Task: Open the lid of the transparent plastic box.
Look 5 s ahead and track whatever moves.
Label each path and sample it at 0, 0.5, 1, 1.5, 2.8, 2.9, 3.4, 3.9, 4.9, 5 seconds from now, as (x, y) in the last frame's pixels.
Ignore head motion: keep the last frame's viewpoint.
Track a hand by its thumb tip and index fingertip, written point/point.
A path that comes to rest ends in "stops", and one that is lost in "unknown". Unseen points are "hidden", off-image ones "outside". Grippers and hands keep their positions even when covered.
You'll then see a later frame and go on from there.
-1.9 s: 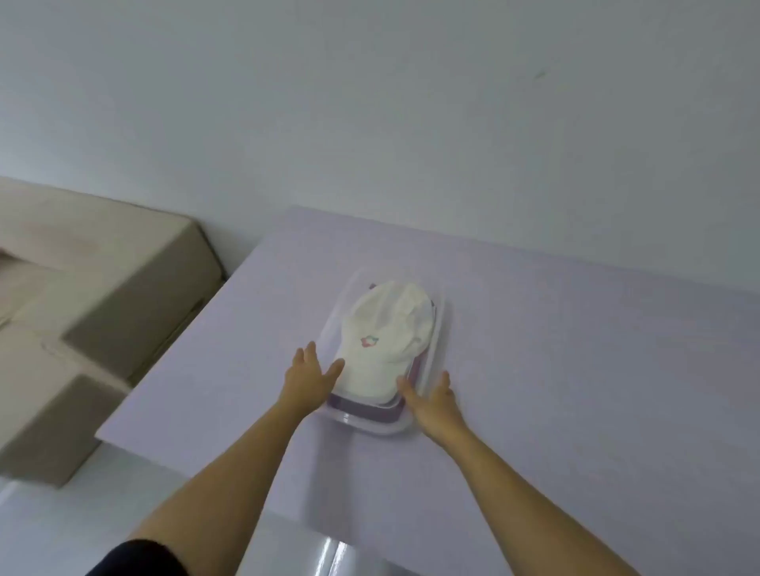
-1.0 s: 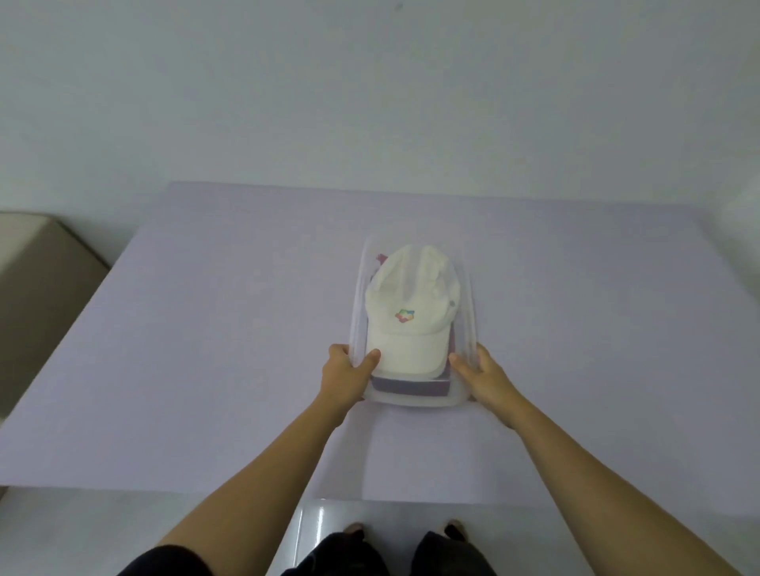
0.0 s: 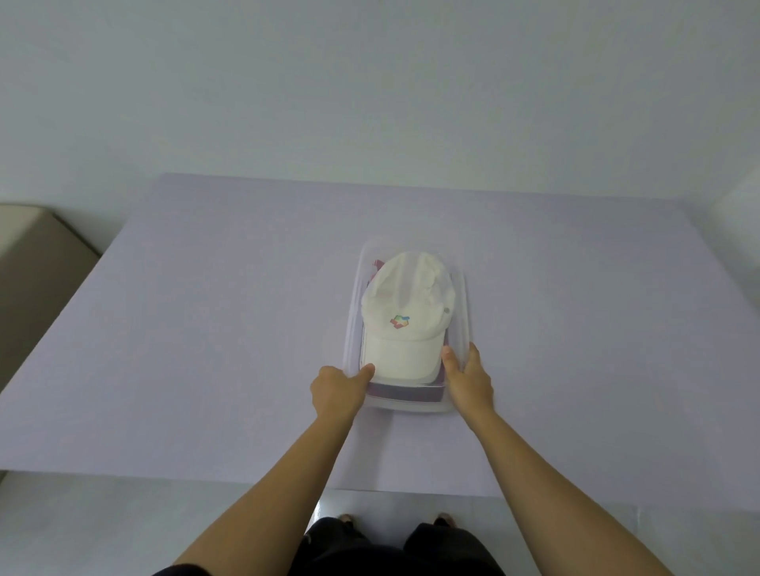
transparent plastic lid: (408, 322) (410, 318) (446, 281) (540, 333) (506, 341) (506, 341) (510, 340) (572, 251) (286, 299) (291, 304)
left hand: (369, 364)/(345, 385) (365, 356)/(339, 366) (397, 323)/(378, 326) (350, 344)/(342, 325) (353, 345)/(345, 330) (355, 344)/(345, 331) (355, 343)/(347, 332) (386, 289)/(360, 267) (242, 309)/(233, 302) (248, 313)/(238, 303)
right hand: (447, 345)/(471, 340) (452, 343)/(471, 337) (506, 307)/(524, 296) (592, 354)/(606, 351) (542, 381)/(565, 358) (539, 380)/(566, 358) (553, 369)/(581, 361) (596, 304)/(603, 295) (445, 342)/(466, 324) (452, 343)/(466, 322)

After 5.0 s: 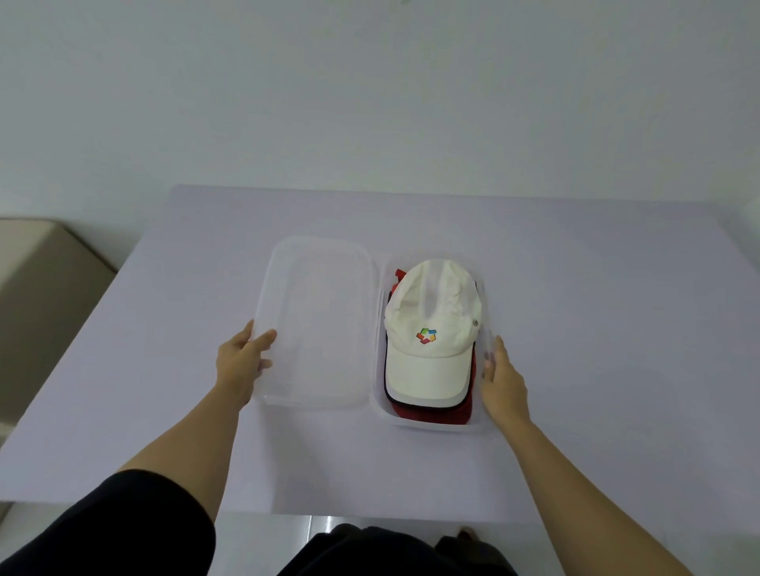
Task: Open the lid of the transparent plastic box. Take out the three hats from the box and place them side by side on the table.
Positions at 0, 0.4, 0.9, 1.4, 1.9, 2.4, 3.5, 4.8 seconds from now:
transparent plastic lid: (316, 321) (319, 333) stops
white cap with colorful logo: (431, 331) (431, 331) (431, 331) (431, 331) (422, 313) (435, 281) (522, 287) (536, 283)
red cap with black patch: hidden hidden hidden hidden (433, 381) (433, 381) (433, 381) (477, 272)
left hand: (274, 332)/(263, 321) (281, 340)/(265, 330) (285, 350)/(262, 345) (383, 315)/(364, 299) (374, 331)/(372, 331) (372, 341)/(372, 332) (371, 343)/(360, 325) (373, 339)/(354, 320)
right hand: (487, 360)/(500, 337) (484, 357)/(493, 333) (458, 382)/(470, 321) (452, 406)/(444, 330) (454, 379)/(442, 334) (490, 348)/(473, 292) (550, 346)/(538, 299) (508, 333)/(498, 283)

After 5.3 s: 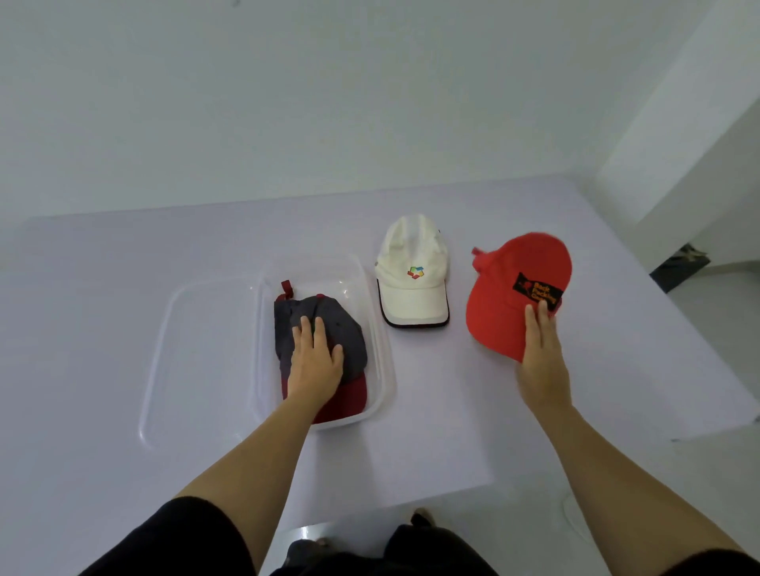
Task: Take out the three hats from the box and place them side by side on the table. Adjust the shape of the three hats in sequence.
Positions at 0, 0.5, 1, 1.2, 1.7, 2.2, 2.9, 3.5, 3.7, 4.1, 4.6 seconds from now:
red cap with black patch: (519, 295) (500, 301) (498, 284) stops
gray cap with maroon brim: (324, 354) (324, 354) (324, 354) (324, 354) (318, 356) (351, 287) (440, 377) (436, 378) (442, 374) (433, 368) (421, 362)
left hand: (336, 341)/(315, 315) (339, 345)/(305, 320) (339, 346)/(289, 330) (315, 342)/(292, 340) (300, 330)/(291, 337) (308, 242)/(311, 265) (413, 349)/(411, 355) (428, 329)/(426, 334) (437, 330)/(435, 333) (415, 314)/(404, 300) (437, 427)/(436, 366)
right hand: (539, 364)/(533, 311) (531, 353)/(506, 307) (423, 323)/(413, 289) (348, 336)/(355, 309) (333, 353)/(341, 310) (363, 246)/(376, 238) (456, 349)/(463, 332) (457, 344)/(463, 337) (462, 342)/(466, 336) (464, 333)/(469, 313) (463, 416)/(469, 372)

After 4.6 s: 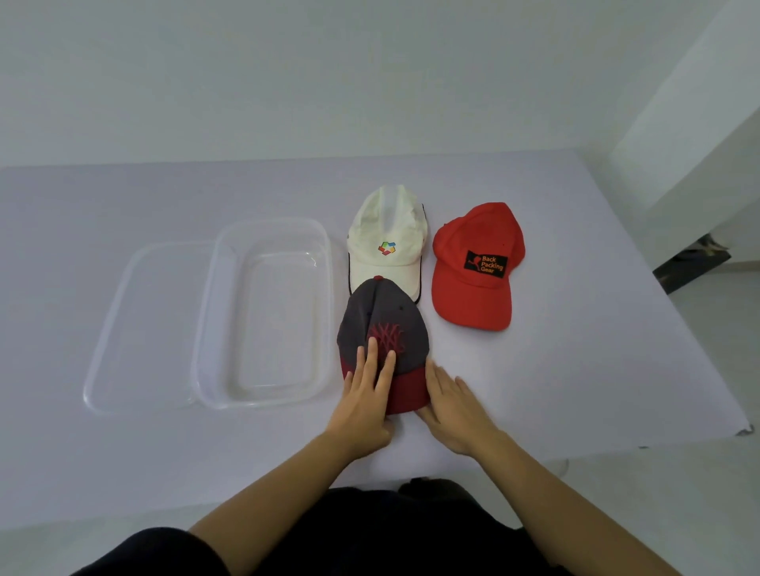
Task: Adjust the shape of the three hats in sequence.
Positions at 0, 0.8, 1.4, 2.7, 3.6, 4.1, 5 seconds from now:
gray cap with maroon brim: (384, 342) (383, 321) (381, 307) (393, 288) (382, 327) (375, 318) (409, 325)
left hand: (386, 411)/(390, 348) (366, 389)/(383, 328) (376, 361)/(380, 314) (371, 339)/(361, 284) (364, 245)/(378, 247) (352, 242)/(370, 241) (386, 255)/(398, 257)
right hand: (414, 402)/(428, 356) (415, 362)/(425, 358) (407, 349)/(412, 289) (429, 340)/(430, 282) (430, 365)/(401, 319) (436, 315)/(441, 265) (452, 256)/(422, 262)

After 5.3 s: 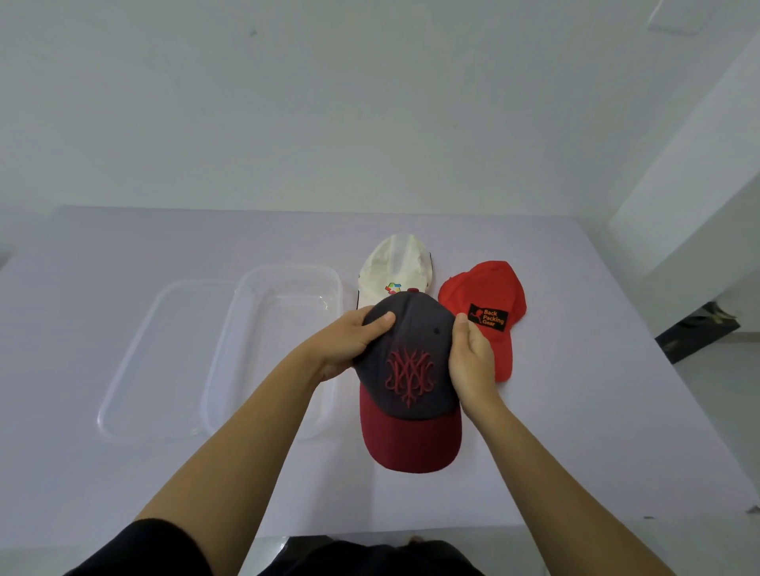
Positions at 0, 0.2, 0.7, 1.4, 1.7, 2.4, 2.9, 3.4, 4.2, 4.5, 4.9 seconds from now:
red cap with black patch: (484, 314) (484, 314) (484, 314) (484, 314) (485, 315) (499, 318) (507, 313) (495, 321) (492, 324) stops
gray cap with maroon brim: (408, 379) (398, 388) (407, 414) (393, 401) stops
left hand: (396, 315)/(405, 318) (398, 316)/(398, 329) (397, 343)/(396, 361) (405, 315)/(396, 300) (451, 369)/(451, 321) (472, 363)/(464, 327) (476, 356)/(477, 327) (461, 372)/(457, 334) (462, 360)/(450, 338) (446, 362)/(436, 323) (459, 364)/(452, 326)
right hand: (458, 311)/(432, 326) (431, 320)/(418, 332) (436, 350)/(434, 371) (466, 346)/(463, 322) (483, 384)/(504, 343) (527, 377)/(533, 340) (527, 351)/(522, 332) (493, 379)/(508, 328) (505, 376)/(520, 330) (513, 370)/(527, 325) (513, 368)/(515, 331)

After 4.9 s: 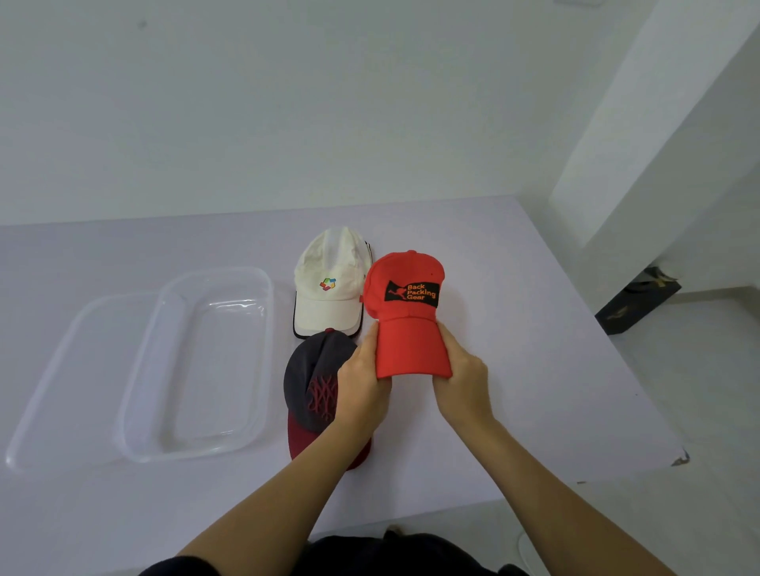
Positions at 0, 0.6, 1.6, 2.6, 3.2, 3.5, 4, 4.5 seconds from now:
red cap with black patch: (406, 308) (401, 329) (418, 372) (415, 370) (429, 393) stops
left hand: (382, 354)/(375, 316) (357, 312)/(345, 283) (402, 295)/(413, 305) (405, 307)/(401, 315) (415, 330)/(410, 339) (409, 329)/(406, 338) (379, 296)/(373, 311) (294, 301)/(308, 286)
right hand: (435, 352)/(436, 315) (439, 374)/(433, 327) (435, 302)/(421, 317) (446, 304)/(464, 339) (454, 327)/(462, 353) (440, 337)/(448, 344) (432, 299)/(438, 286) (348, 306)/(342, 288)

